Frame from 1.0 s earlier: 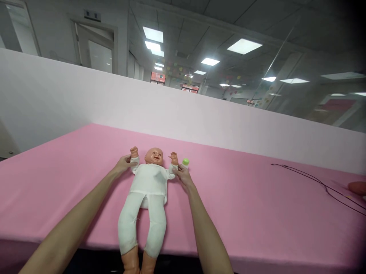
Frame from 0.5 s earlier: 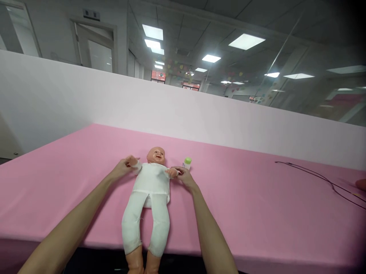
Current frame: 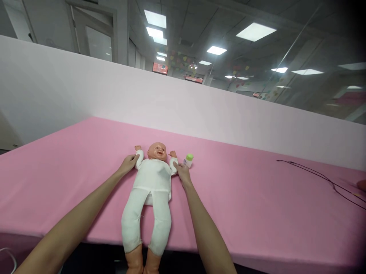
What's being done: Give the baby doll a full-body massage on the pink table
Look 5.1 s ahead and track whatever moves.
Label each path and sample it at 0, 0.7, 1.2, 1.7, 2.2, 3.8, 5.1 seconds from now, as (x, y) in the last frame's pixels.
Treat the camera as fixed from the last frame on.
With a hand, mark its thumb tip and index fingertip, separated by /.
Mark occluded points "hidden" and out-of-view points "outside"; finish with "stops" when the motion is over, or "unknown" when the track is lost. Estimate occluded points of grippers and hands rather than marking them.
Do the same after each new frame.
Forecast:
left hand: (142, 155)/(137, 163) (140, 159)/(139, 160) (141, 159)/(141, 159) (138, 166)/(139, 164) (141, 158)/(142, 159) (136, 160)/(135, 150) (184, 154)/(189, 160)
right hand: (173, 162)/(173, 166) (174, 168)/(173, 163) (173, 167)/(172, 163) (174, 170)/(173, 165) (173, 167)/(172, 165) unknown

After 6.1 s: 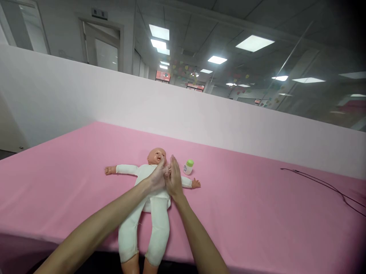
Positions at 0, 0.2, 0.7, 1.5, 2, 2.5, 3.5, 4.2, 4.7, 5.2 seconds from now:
left hand: (162, 153)/(179, 160) (157, 155)/(173, 158) (162, 157)/(178, 164) (152, 180)/(153, 174) (160, 186)/(158, 172) (149, 178)/(146, 168) (150, 183)/(143, 171) (157, 175)/(151, 165) (158, 186)/(158, 175) (146, 195)/(147, 180)
right hand: (162, 174)/(169, 157) (151, 185)/(160, 160) (161, 175)/(167, 157) (166, 170)/(167, 162) (152, 188)/(148, 173) (159, 182)/(165, 173) (157, 190)/(163, 178) (158, 178)/(161, 168) (150, 188)/(149, 174) (151, 194)/(157, 179)

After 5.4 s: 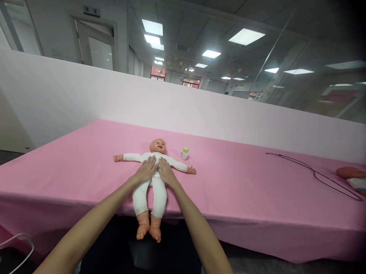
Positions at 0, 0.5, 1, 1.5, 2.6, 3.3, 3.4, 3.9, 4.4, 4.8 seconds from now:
left hand: (159, 165)/(157, 158) (133, 228)/(142, 217) (131, 208)/(137, 204) (141, 185)/(142, 183) (128, 227)/(133, 221) (144, 189)/(146, 185) (133, 218)/(136, 212) (151, 167)/(152, 165) (132, 221)/(134, 214) (146, 170)/(147, 166)
right hand: (158, 166)/(159, 158) (191, 166)/(195, 168) (188, 155)/(188, 159) (176, 150)/(177, 155) (190, 156)/(193, 162) (176, 151)/(178, 158) (185, 152)/(188, 159) (166, 156)/(171, 163) (187, 153)/(190, 159) (162, 156)/(166, 162)

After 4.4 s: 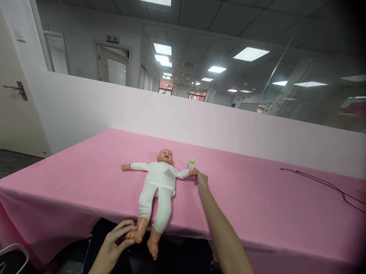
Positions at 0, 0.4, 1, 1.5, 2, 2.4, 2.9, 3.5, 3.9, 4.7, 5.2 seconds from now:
left hand: (136, 234)/(138, 227) (152, 180)/(153, 176) (134, 231)/(136, 224) (151, 180)/(153, 180) (136, 203)/(137, 198) (145, 186)/(147, 182) (145, 254)/(148, 245) (136, 170)/(133, 166) (138, 161)/(135, 159) (145, 158)/(143, 159) (159, 166)/(158, 163)
right hand: (193, 164)/(196, 171) (168, 167)/(171, 173) (193, 163)/(194, 171) (175, 164)/(177, 171) (191, 162)/(191, 168) (181, 162)/(183, 169) (194, 175)/(198, 172) (173, 232)/(154, 231) (178, 237)/(182, 219) (177, 214)/(172, 203) (171, 191)/(167, 184)

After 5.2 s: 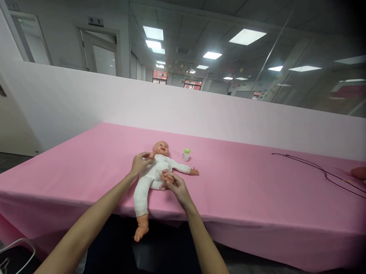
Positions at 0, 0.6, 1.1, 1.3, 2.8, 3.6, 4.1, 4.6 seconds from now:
left hand: (153, 158)/(152, 155) (134, 151)/(134, 155) (144, 154)/(143, 156) (130, 150)/(128, 155) (132, 152)/(130, 156) (140, 153)/(137, 156) (141, 155)/(137, 150) (125, 159)/(122, 161)
right hand: (165, 181)/(161, 174) (162, 230)/(158, 212) (166, 195)/(162, 184) (167, 243)/(160, 227) (169, 243)/(163, 223) (169, 231)/(163, 212) (174, 192)/(169, 182) (181, 248)/(167, 230)

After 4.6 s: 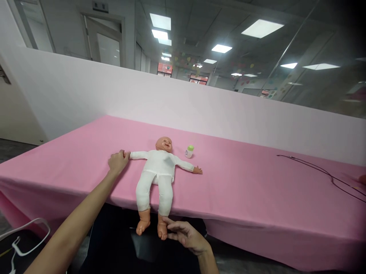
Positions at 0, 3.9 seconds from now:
left hand: (128, 153)/(125, 155) (155, 154)/(154, 159)
right hand: (183, 244)/(169, 226) (175, 156)/(173, 162)

